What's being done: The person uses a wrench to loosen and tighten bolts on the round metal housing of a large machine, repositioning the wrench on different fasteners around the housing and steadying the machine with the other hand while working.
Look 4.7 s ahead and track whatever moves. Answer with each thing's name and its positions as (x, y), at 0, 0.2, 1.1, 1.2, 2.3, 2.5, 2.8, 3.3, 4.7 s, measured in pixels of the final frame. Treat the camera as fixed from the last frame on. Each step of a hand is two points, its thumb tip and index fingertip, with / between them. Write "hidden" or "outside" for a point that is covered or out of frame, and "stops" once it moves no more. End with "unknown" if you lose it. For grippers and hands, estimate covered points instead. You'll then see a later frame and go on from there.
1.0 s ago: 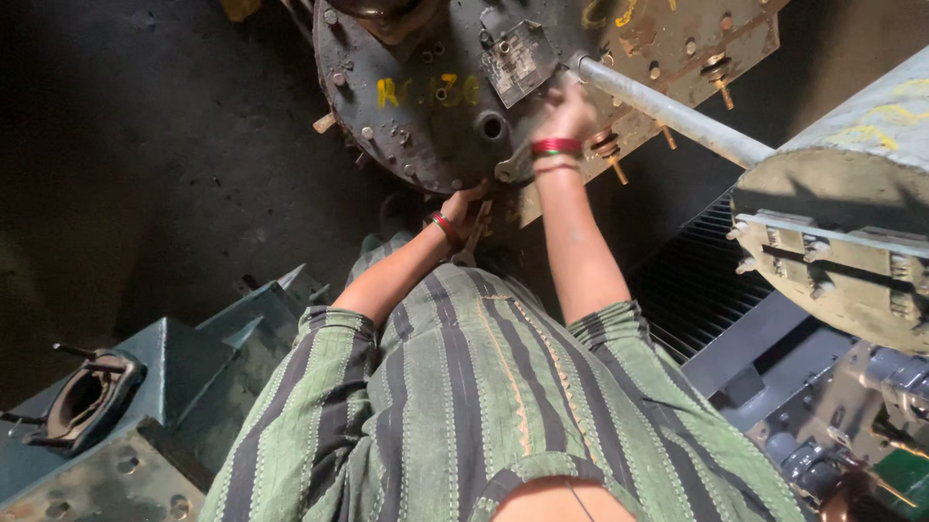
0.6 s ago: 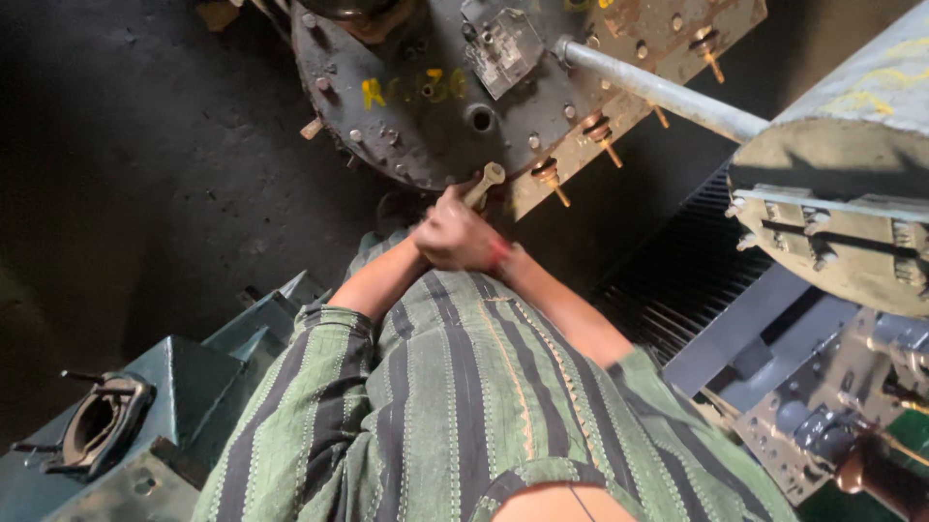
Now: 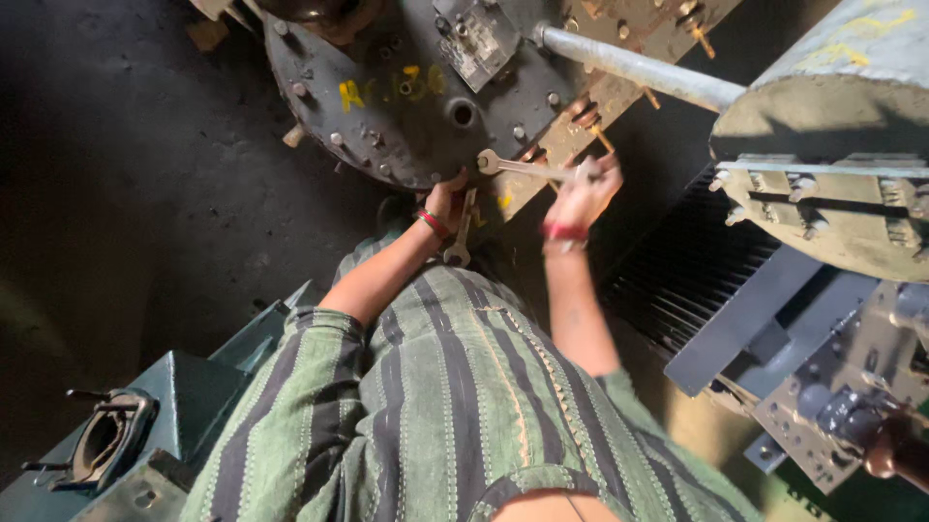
silver double open-ended wrench: (540, 171) (508, 132) (547, 155) (546, 161) (504, 207) (540, 183) (502, 155) (521, 210) (507, 167)
right hand: (587, 157)/(594, 154) (516, 57)/(525, 59) (579, 136)/(575, 132) (577, 138)/(574, 134) (516, 267)/(495, 255) (573, 211)/(567, 201) (518, 151)/(535, 139) (523, 223)/(518, 238) (504, 176)/(510, 176)

